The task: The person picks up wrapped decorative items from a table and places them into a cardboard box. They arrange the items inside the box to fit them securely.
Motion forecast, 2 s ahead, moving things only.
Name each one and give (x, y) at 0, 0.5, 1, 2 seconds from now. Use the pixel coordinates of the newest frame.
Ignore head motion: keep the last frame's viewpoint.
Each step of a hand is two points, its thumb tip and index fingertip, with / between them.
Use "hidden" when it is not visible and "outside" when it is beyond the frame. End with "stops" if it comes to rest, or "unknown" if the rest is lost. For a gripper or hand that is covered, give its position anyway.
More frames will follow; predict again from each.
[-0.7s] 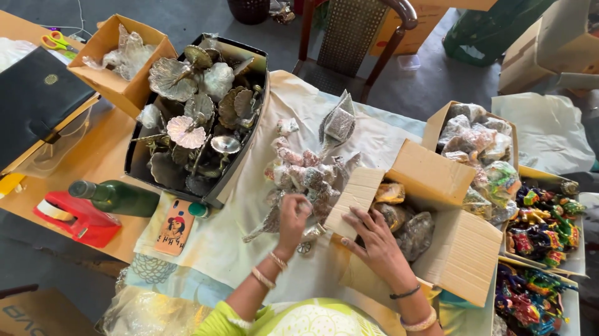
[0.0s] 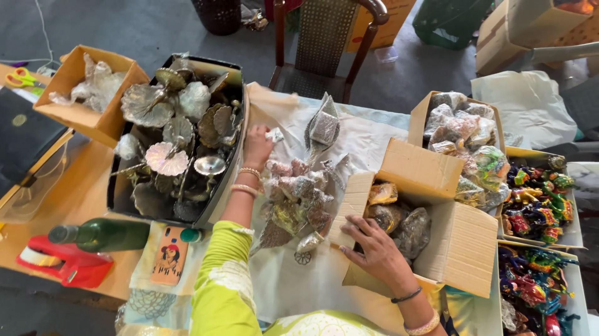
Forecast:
small plastic-wrapped colorful figurine: (273, 135) (275, 135) (305, 128) (421, 213)
left hand: (272, 139)/(270, 133) (278, 148)/(268, 130) (297, 130)/(303, 119) (363, 225)/(363, 212)
right hand: (343, 248)/(345, 228) (343, 248)/(344, 228) (344, 254)/(345, 231) (417, 211)/(425, 206)

